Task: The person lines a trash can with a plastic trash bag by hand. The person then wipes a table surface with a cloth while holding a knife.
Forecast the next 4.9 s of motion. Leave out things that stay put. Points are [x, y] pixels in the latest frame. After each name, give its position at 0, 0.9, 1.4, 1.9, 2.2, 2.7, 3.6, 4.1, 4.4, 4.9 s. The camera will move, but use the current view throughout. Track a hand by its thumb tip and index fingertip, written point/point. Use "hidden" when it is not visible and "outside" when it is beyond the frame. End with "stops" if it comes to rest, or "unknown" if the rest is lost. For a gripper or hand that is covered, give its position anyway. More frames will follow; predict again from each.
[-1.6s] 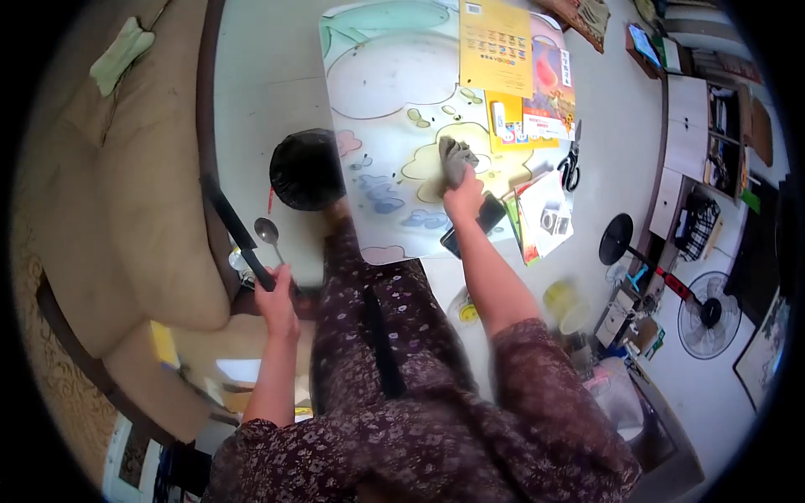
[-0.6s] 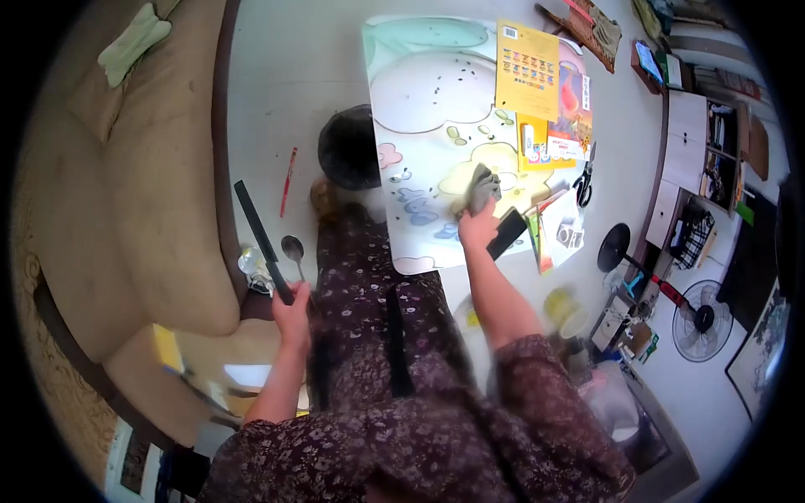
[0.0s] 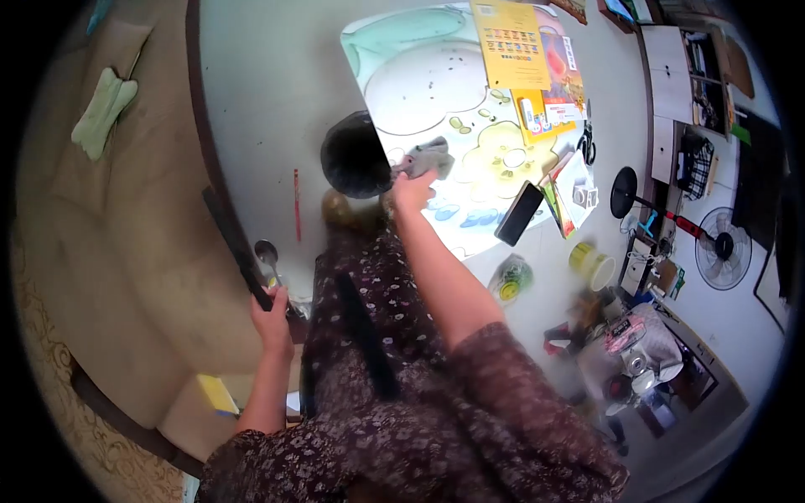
gray cloth: [428, 160] [508, 99] [411, 137] [475, 152] [440, 147] [506, 66] [458, 86] [454, 77] [426, 153] [440, 161]
black knife and metal spoon: [239, 249] [279, 229] [282, 219] [269, 224] [266, 227] [263, 240] [270, 216] [268, 221] [266, 219] [278, 214]
yellow booklet with rows of small pictures: [509, 45] [509, 45] [509, 45] [509, 45] [509, 45] [509, 45] [466, 52] [466, 44] [466, 44] [467, 55]
left hand: [282, 290]/[272, 288] [322, 273]/[311, 276] [325, 267]/[315, 266] [314, 268]/[302, 267] [309, 270]/[298, 269] [301, 258]/[292, 262] [313, 253]/[306, 254] [312, 258]/[303, 257] [311, 255]/[302, 258] [321, 255]/[313, 256]
right hand: [404, 178]/[438, 173] [502, 122]/[512, 102] [408, 169]/[418, 143] [474, 178]/[486, 152] [440, 178]/[449, 150] [507, 92]/[520, 69] [468, 113]/[476, 90] [466, 98]/[466, 75] [446, 170]/[443, 143] [478, 92]/[484, 106]

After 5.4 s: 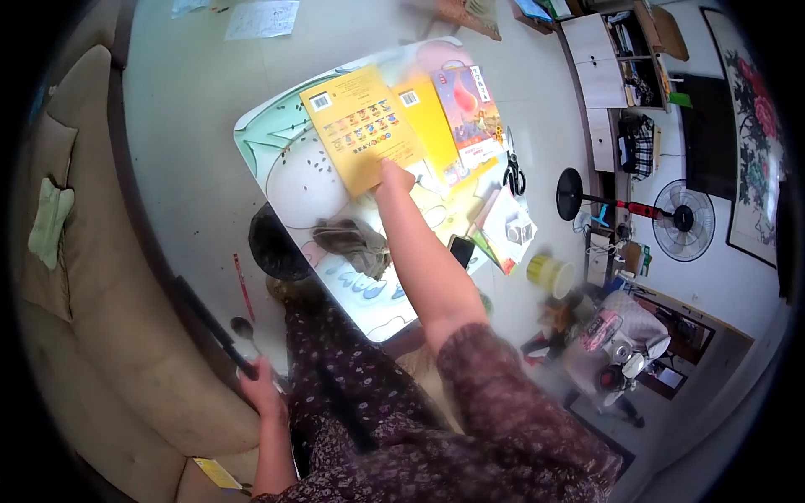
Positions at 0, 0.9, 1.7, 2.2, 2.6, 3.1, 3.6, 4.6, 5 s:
gray cloth: [353, 245] [353, 245] [342, 229] [339, 91] [283, 132] [315, 207] [329, 189] [359, 157] [290, 231]
yellow booklet with rows of small pictures: [361, 128] [473, 145] [464, 144] stops
right hand: [383, 159]/[393, 164] [488, 180]/[486, 179] [364, 242]/[356, 222] [338, 93]/[345, 76] [290, 127]/[277, 123] [323, 206]/[304, 200] [337, 213]/[337, 195] [356, 185]/[366, 158] [307, 255]/[290, 235]

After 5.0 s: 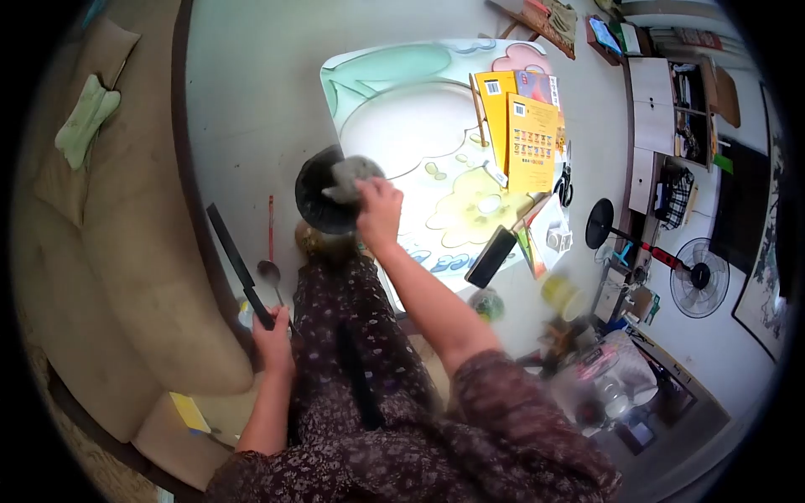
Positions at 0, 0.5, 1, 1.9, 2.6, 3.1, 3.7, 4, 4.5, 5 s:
gray cloth: [353, 179] [443, 105] [360, 134] [427, 283] [357, 177] [422, 185] [391, 199] [391, 210] [395, 172] [425, 147]
black knife and metal spoon: [239, 267] [241, 266] [242, 258] [250, 259] [250, 258] [254, 260] [257, 253] stops
left hand: [284, 310]/[273, 308] [283, 307]/[273, 305] [285, 303]/[278, 302] [292, 304]/[280, 303] [291, 302]/[281, 305] [296, 306]/[285, 307] [299, 298]/[288, 302] stops
right hand: [368, 205]/[358, 180] [448, 120]/[457, 99] [376, 153]/[357, 138] [411, 272]/[433, 269] [359, 206]/[369, 177] [420, 204]/[433, 184] [403, 218]/[399, 193] [405, 229]/[399, 203] [409, 196]/[402, 170] [434, 166]/[434, 143]

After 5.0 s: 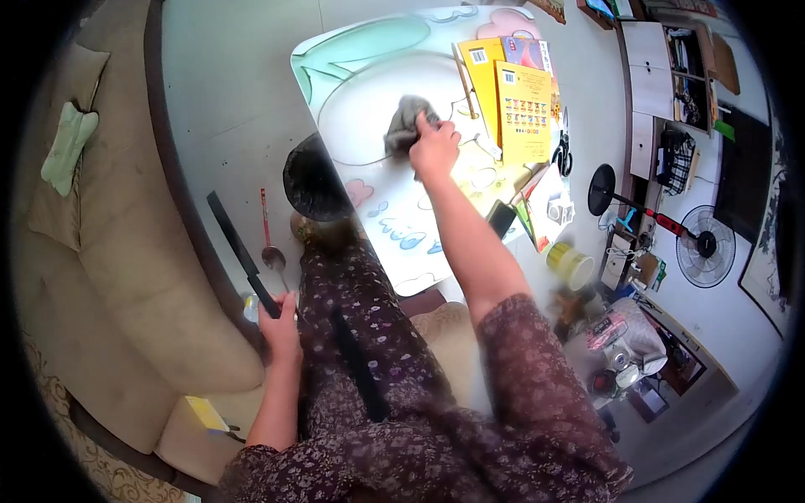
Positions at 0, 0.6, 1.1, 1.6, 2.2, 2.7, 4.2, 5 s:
gray cloth: [410, 124] [419, 216] [409, 70] [316, 58] [375, 204] [359, 42] [402, 166] [430, 227]
black knife and metal spoon: [243, 254] [236, 255] [239, 260] [228, 262] [236, 264] [234, 260] [253, 250] [261, 257]
left hand: [291, 296]/[279, 299] [283, 297]/[273, 291] [284, 300]/[275, 300] [274, 299]/[266, 300] [284, 303]/[275, 305] [278, 296]/[270, 294] [298, 293]/[288, 298] [304, 301]/[294, 307]
right hand: [421, 144]/[419, 120] [425, 230]/[430, 208] [416, 85]/[428, 68] [322, 70]/[303, 55] [380, 220]/[366, 204] [368, 61]/[372, 38] [404, 175]/[398, 154] [466, 129]/[477, 122]

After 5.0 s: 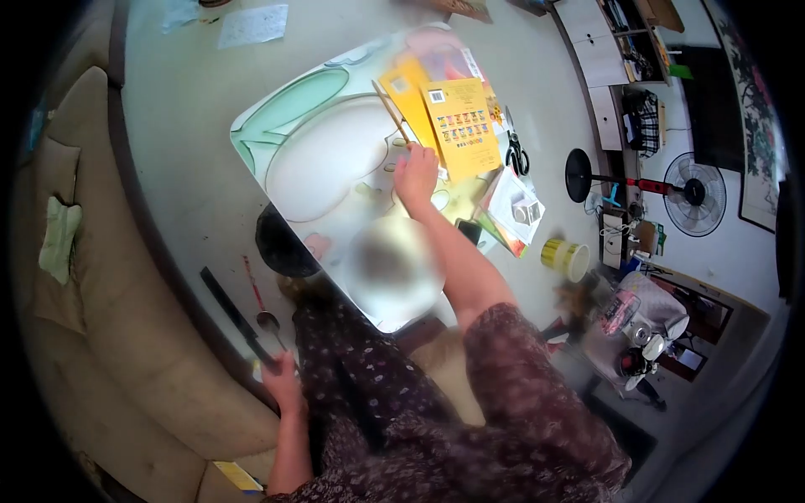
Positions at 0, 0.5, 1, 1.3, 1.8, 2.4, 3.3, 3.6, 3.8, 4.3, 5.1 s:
gray cloth: [387, 263] [387, 263] [387, 263] [387, 263] [387, 263] [387, 263] [378, 256] [373, 257] [375, 256] [381, 259] [422, 249]
black knife and metal spoon: [240, 321] [241, 323] [251, 316] [253, 317] [248, 319] [248, 315] [248, 316] [246, 308] [244, 299] [237, 294] [347, 128]
wooden pencil: [392, 113] [390, 114] [434, 195] [453, 199] [434, 194] stops
left hand: [287, 354]/[278, 361] [288, 355]/[282, 355] [297, 354]/[291, 353] [297, 355]/[291, 353] [294, 353]/[285, 360] [293, 352]/[285, 357] [294, 351]/[286, 356] [292, 343]/[284, 345] [291, 337]/[280, 339] [278, 337]/[269, 335] [370, 194]/[355, 191]
right hand: [402, 160]/[410, 150] [401, 141]/[412, 140] [418, 206]/[411, 210] [433, 213]/[425, 219] [438, 191]/[448, 185] [426, 208]/[433, 201] [372, 284]/[367, 257] [385, 276]/[367, 258] [383, 276]/[365, 257] [384, 274]/[369, 258] [431, 245]/[423, 222]

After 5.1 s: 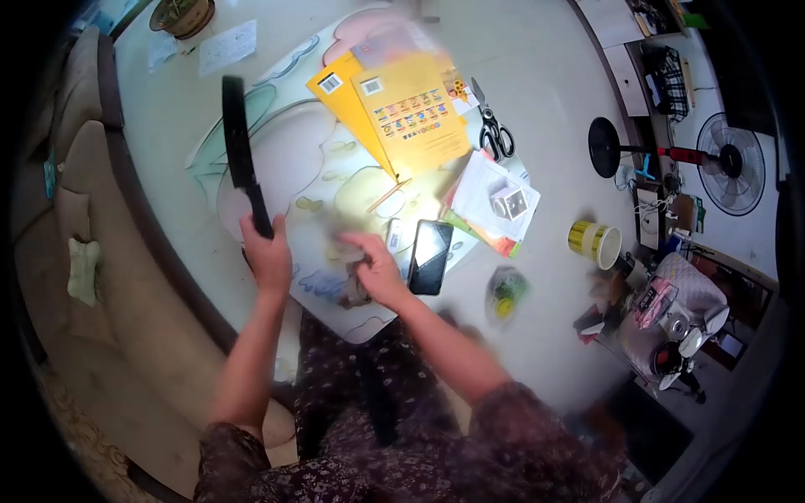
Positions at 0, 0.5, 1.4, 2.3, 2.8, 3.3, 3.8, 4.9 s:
gray cloth: [352, 267] [413, 129] [407, 141] [381, 131] [408, 186] [383, 154] [399, 206] [386, 200]
black knife and metal spoon: [243, 157] [330, 50] [339, 51] [337, 60] [337, 59] [337, 62] [336, 62] [281, 108]
left hand: [278, 218]/[264, 217] [353, 114]/[330, 105] [367, 95]/[337, 87] [366, 96]/[336, 91] [364, 97]/[336, 91] [364, 97]/[336, 91] [366, 97]/[337, 93] [321, 154]/[300, 158]
right hand: [363, 261]/[348, 238] [434, 118]/[436, 104] [411, 170]/[398, 151] [389, 152]/[379, 133] [419, 199]/[405, 190] [391, 166]/[382, 155] [410, 204]/[401, 189] [386, 191]/[390, 191]

